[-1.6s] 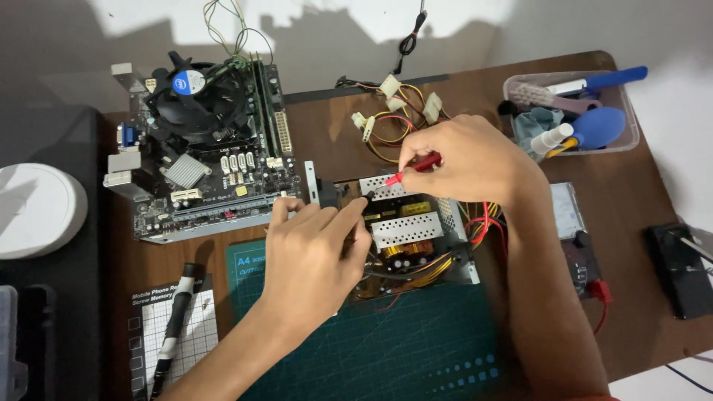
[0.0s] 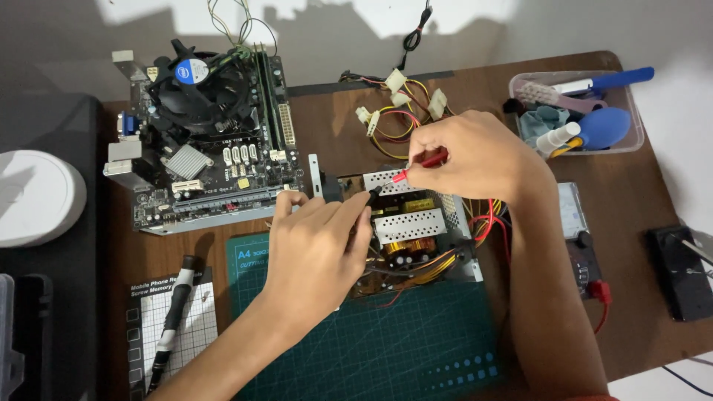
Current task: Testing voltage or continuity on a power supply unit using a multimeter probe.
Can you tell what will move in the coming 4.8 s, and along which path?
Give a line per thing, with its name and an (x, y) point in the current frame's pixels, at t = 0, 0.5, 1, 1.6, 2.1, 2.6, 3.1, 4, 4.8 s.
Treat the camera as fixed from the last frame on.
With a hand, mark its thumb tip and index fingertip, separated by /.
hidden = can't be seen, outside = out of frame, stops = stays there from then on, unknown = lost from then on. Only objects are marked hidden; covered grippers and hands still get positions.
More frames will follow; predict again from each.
right hand: (417, 171)/(426, 181) (420, 171)/(424, 182) (413, 169)/(424, 180) (412, 164)/(419, 172) (415, 172)/(412, 175) stops

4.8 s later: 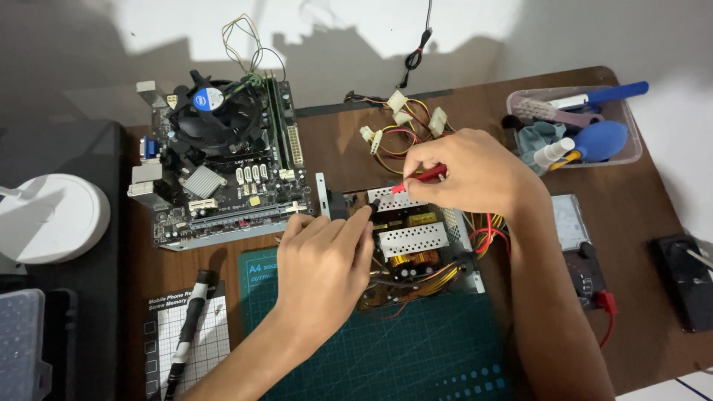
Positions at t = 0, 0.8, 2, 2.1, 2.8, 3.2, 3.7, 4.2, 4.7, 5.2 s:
right hand: (415, 186)/(414, 195) (417, 184)/(421, 193) (416, 188)/(435, 193) (415, 189)/(436, 193) (412, 189)/(432, 191) (416, 188)/(413, 191) (396, 196)/(402, 194) (397, 195)/(404, 194) (397, 199)/(396, 187) (396, 197)/(402, 187)

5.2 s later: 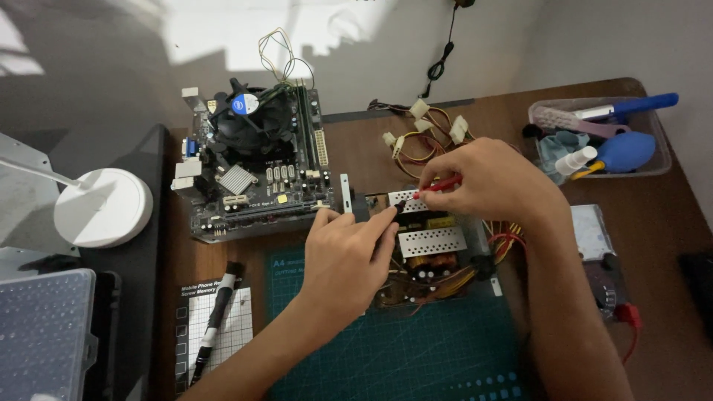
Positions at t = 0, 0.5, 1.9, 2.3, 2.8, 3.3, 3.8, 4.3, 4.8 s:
red multimeter probe: (439, 185) (441, 185) (439, 186) (438, 186) (438, 185) (437, 185) (442, 185) (442, 188) (438, 204)
left hand: (397, 224)/(397, 216) (397, 226)/(397, 217) (397, 225)/(396, 216) (395, 225)/(396, 214) (396, 225)/(395, 215) (392, 227)/(394, 218) (387, 231)/(397, 220) (382, 235)/(400, 231) (387, 236)/(403, 230)
right hand: (416, 198)/(423, 190) (416, 197)/(427, 191) (415, 197)/(413, 188) (420, 199)/(413, 191) (414, 200)/(415, 189) (413, 196)/(418, 187) (421, 194)/(433, 205) (423, 200)/(421, 203) (422, 221)/(416, 221)

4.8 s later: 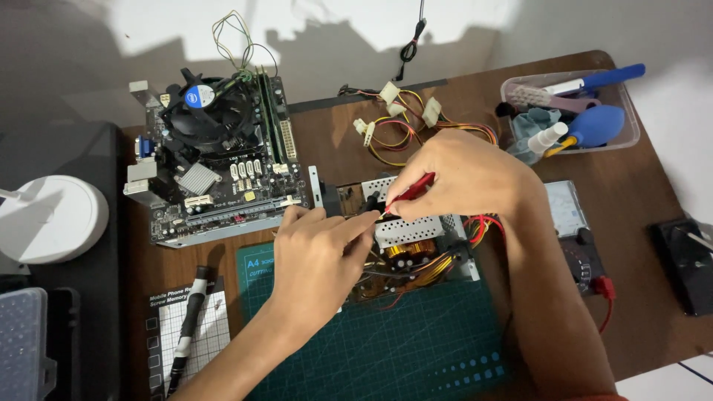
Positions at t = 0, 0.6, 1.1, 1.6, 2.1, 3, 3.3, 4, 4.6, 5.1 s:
red multimeter probe: (411, 192) (408, 195) (419, 171) (417, 170) (416, 170) (431, 194) (430, 197) (427, 196) (421, 192) (419, 193)
black multimeter probe: (372, 205) (371, 206) (364, 211) (366, 212) (366, 212) (365, 236) (364, 238) (366, 235) (354, 243) (350, 236)
left hand: (362, 229)/(377, 222) (362, 230)/(375, 223) (363, 217)/(370, 199) (362, 220)/(366, 210) (362, 220)/(366, 210) (369, 238)/(373, 238) (370, 240)/(369, 241) (364, 240)/(367, 245) (359, 237)/(364, 234) (360, 238)/(374, 230)
right hand: (396, 211)/(390, 211) (395, 216)/(375, 215) (406, 185)/(391, 183) (400, 184)/(384, 179) (400, 186)/(387, 182) (417, 218)/(405, 212) (410, 214)/(410, 219) (408, 218)/(417, 218) (414, 208)/(400, 218) (412, 211)/(405, 217)

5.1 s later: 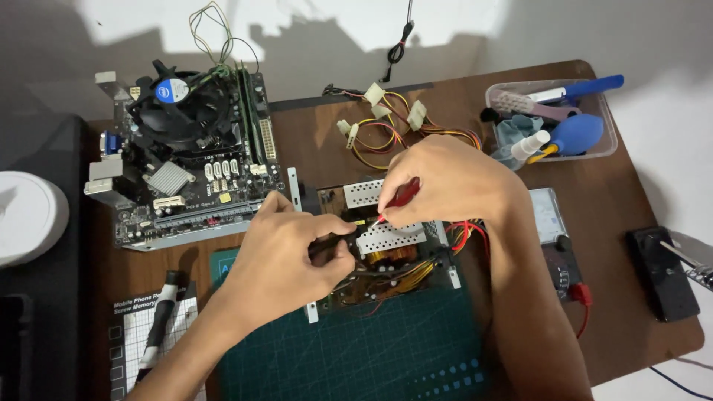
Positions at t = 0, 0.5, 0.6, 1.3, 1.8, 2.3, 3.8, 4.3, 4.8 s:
red multimeter probe: (401, 197) (404, 198) (401, 198) (401, 198) (397, 191) (390, 188) (409, 195) stops
left hand: (339, 243)/(354, 235) (339, 241)/(351, 240) (339, 241)/(349, 240) (341, 242)/(352, 236) (331, 232)/(329, 230) (333, 231)/(330, 238) (344, 241)/(353, 233) stops
right hand: (394, 216)/(386, 221) (395, 217)/(389, 223) (397, 219)/(388, 223) (396, 218)/(388, 224) (397, 204)/(397, 204) (392, 197)/(369, 210) (403, 211)/(386, 219) stops

